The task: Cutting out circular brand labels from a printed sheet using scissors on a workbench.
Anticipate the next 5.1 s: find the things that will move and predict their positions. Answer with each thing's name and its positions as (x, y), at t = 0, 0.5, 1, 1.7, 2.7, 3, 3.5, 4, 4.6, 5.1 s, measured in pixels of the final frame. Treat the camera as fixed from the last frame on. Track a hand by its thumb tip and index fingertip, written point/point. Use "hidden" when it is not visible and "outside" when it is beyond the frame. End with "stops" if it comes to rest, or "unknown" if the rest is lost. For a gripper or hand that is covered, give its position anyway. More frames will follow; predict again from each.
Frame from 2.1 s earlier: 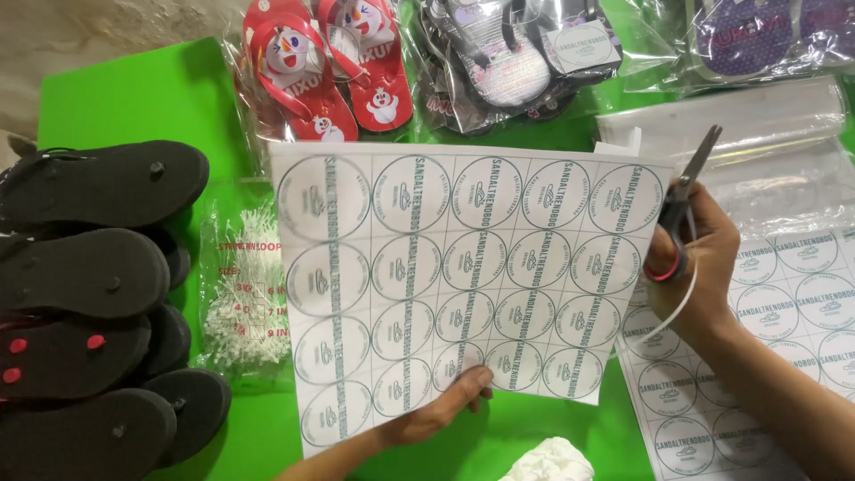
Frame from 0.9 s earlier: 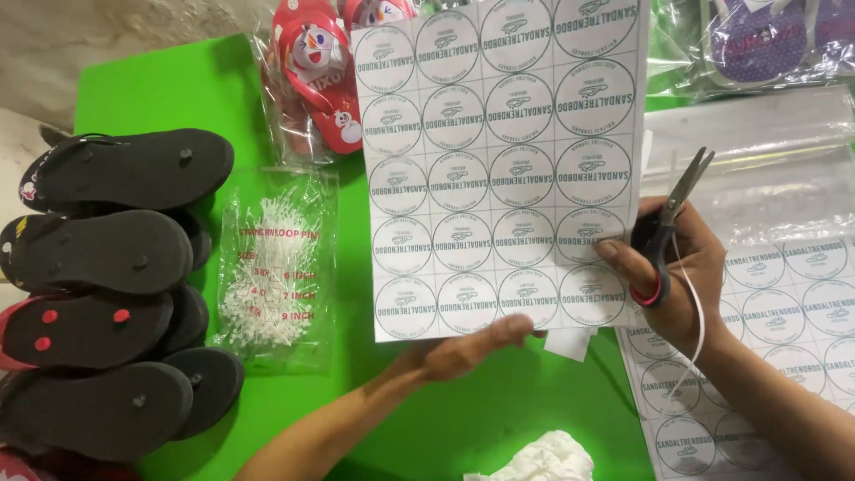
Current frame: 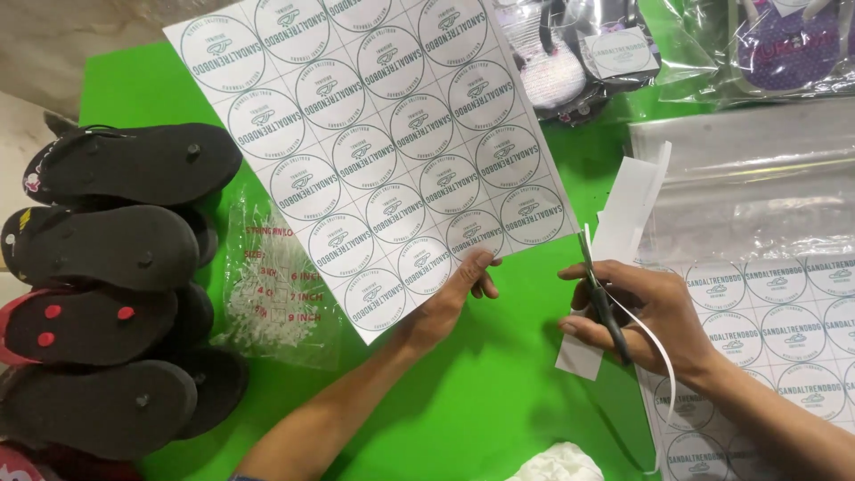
printed sheet of circular labels: (381, 150) (375, 144) (374, 145) (377, 139) (379, 139) (390, 139) stops
thin white paper strip: (664, 353) (657, 366) (660, 364) (662, 365) (639, 371) (640, 373) (639, 373) (640, 372) (646, 372) (647, 372)
left hand: (477, 259)/(503, 270) (484, 268)/(504, 269) (483, 274)/(503, 258) (484, 266)/(506, 260) (486, 267)/(509, 259) (495, 269)/(502, 270) stops

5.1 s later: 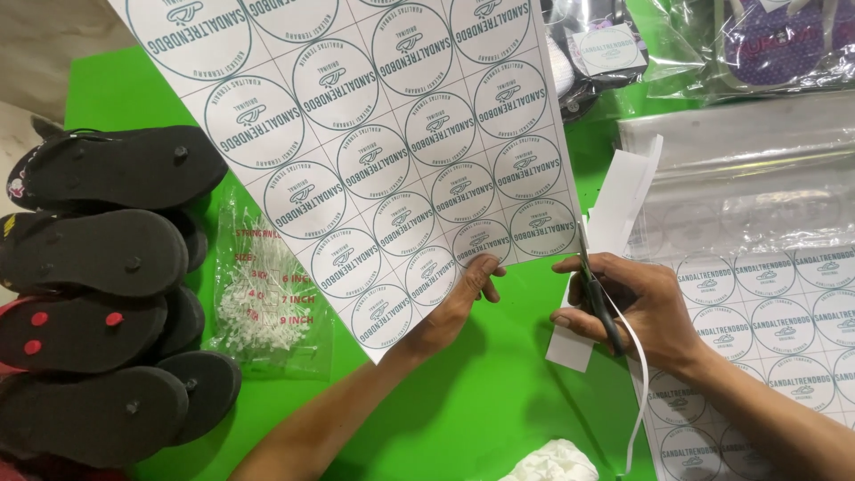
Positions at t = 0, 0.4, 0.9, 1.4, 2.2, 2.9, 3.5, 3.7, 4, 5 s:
printed sheet of circular labels: (381, 134) (382, 132) (391, 136) (389, 137) (405, 140) (412, 139) (416, 137) (415, 137) (409, 141) (424, 140)
thin white paper strip: (645, 370) (635, 368) (640, 368) (634, 369) (628, 365) (630, 364) (630, 364) (629, 363) (620, 363) (621, 358)
left hand: (491, 270)/(499, 274) (493, 270)/(501, 275) (495, 272)/(500, 278) (493, 273)/(498, 280) (494, 280)/(498, 284) (499, 282)/(502, 286) (499, 281)/(502, 287) (500, 281)/(504, 288) (495, 281)/(502, 289) (500, 290)/(506, 293)
right hand: (556, 318)/(557, 266) (560, 311)/(558, 264) (558, 309)/(558, 261) (554, 311)/(557, 262) (560, 307)/(565, 264) (564, 299)/(571, 267) stops

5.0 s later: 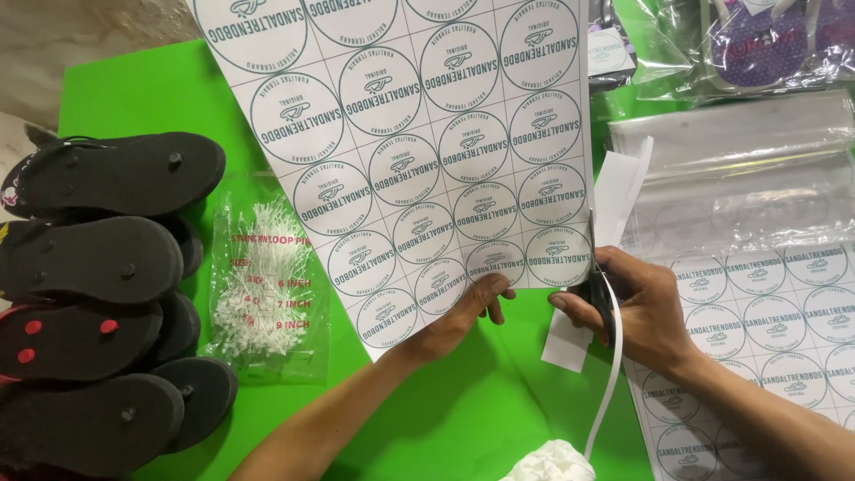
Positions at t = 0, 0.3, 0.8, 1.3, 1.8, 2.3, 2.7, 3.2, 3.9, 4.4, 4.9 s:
printed sheet of circular labels: (419, 144) (419, 145) (432, 147) (432, 146) (440, 149) (447, 144) (447, 154) (446, 153) (440, 174) (425, 226) (440, 252)
scissors with black and red handles: (596, 274) (595, 274) (599, 272) (599, 272) (603, 271) (603, 270) (604, 271) (605, 270) (598, 295) (575, 330) (585, 353)
thin white paper strip: (617, 358) (619, 358) (624, 358) (620, 357) (625, 356) (625, 357) (625, 357) (628, 357) (622, 381) (604, 400) (609, 394)
left hand: (497, 292)/(503, 295) (501, 288)/(508, 292) (502, 293)/(508, 303) (502, 297)/(506, 301) (504, 301)/(508, 307) (508, 295)/(515, 307) (510, 299)/(514, 310) (507, 297)/(513, 305) (498, 319)/(517, 333) (488, 353)/(501, 361) (494, 363)/(499, 384)
right hand: (559, 298)/(565, 267) (557, 298)/(563, 267) (561, 301)/(570, 268) (566, 301)/(572, 266) (565, 299)/(574, 263) (567, 298)/(575, 259) (568, 297)/(577, 262) (568, 298)/(577, 265) (562, 318)/(568, 289) (537, 352)/(542, 327) (545, 377)/(549, 352)

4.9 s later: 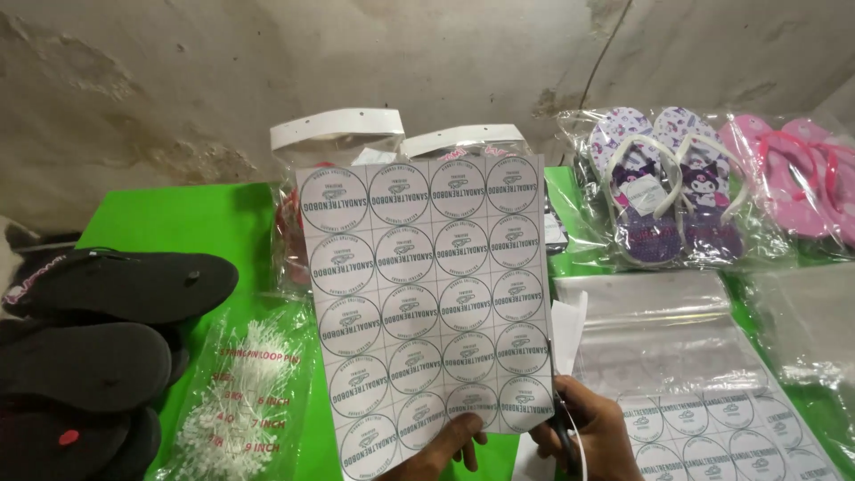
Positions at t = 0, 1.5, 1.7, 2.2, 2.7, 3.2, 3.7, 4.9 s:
printed sheet of circular labels: (433, 305) (445, 226) (451, 219) (450, 248) (452, 249) (456, 252) (456, 250) (473, 255)
scissors with black and red handles: (558, 408) (575, 334) (576, 331) (580, 337) (578, 335) (579, 333) (579, 330) (588, 330)
thin white paper strip: (580, 448) (592, 420) (590, 420) (601, 424) (598, 421) (601, 421) stops
left hand: (477, 412)/(480, 434) (456, 387)/(488, 357) (482, 368)/(498, 360) (470, 392)/(499, 371) (466, 391)/(497, 369) (483, 383)/(497, 370) (471, 394)/(495, 371) (473, 399)/(497, 379)
right hand: (523, 429)/(527, 405) (535, 361)/(545, 318) (534, 355)/(546, 312) (539, 365)/(549, 322) (543, 359)/(551, 327) (549, 377)/(549, 319) (545, 366)/(551, 320) (563, 374)/(557, 317)

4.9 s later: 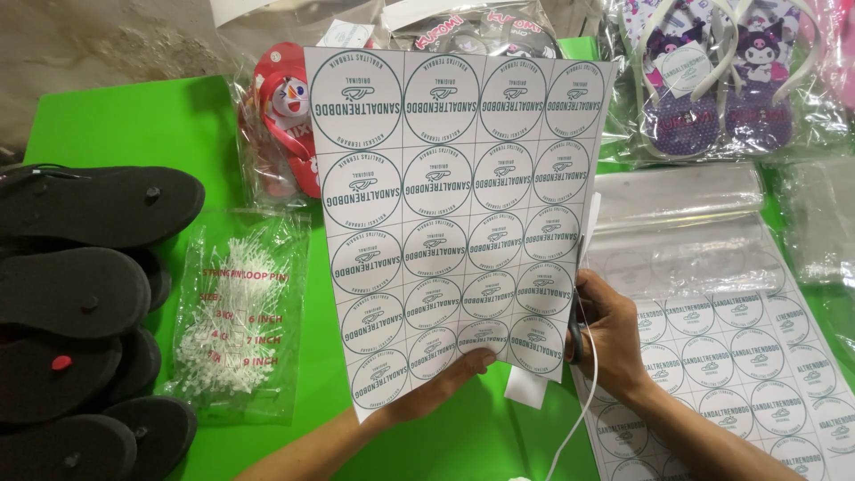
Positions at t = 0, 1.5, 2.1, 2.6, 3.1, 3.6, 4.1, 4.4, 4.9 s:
printed sheet of circular labels: (462, 232) (465, 233) (489, 219) (480, 207) (461, 215) (472, 229) (469, 227) (470, 226) (481, 237)
scissors with black and red handles: (576, 299) (580, 297) (602, 288) (581, 300) (582, 296) (588, 292) (591, 291) (593, 291) (599, 287)
thin white paper strip: (593, 385) (586, 383) (584, 390) (570, 382) (577, 373) (584, 373) (587, 372) (592, 371) (600, 375)
left hand: (467, 374)/(490, 353) (463, 378)/(487, 354) (319, 262)/(395, 240) (405, 263)/(397, 252) (382, 271)/(394, 261) (379, 279)/(391, 278) (380, 282)/(393, 283) (380, 277)/(395, 282) (388, 272)/(403, 282)
right hand: (551, 343)/(545, 288) (540, 320)/(551, 291) (559, 307)/(575, 291) (547, 306)/(563, 286) (540, 307)/(556, 282) (542, 306)/(554, 273) (544, 302)/(556, 273) (548, 305)/(561, 277) (553, 302)/(565, 273)

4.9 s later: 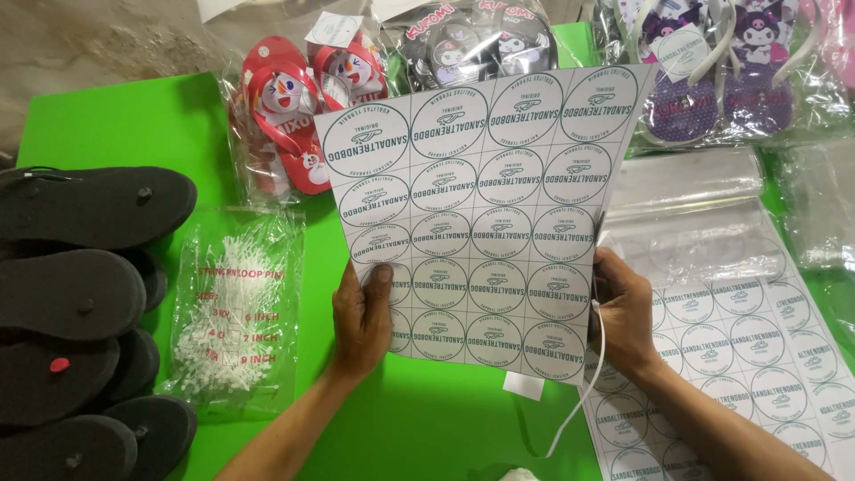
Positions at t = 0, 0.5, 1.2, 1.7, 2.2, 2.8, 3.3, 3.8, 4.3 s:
printed sheet of circular labels: (476, 230) (473, 229) (476, 231) (475, 229) (477, 232) (455, 243) (459, 250) stops
left hand: (383, 267)/(398, 277) (383, 266)/(398, 278) (393, 261)/(405, 274) (390, 269)/(399, 283) (405, 264)/(408, 265) (373, 265)/(390, 277) (372, 267)/(387, 283) (375, 265)/(389, 284) (378, 272)/(391, 288)

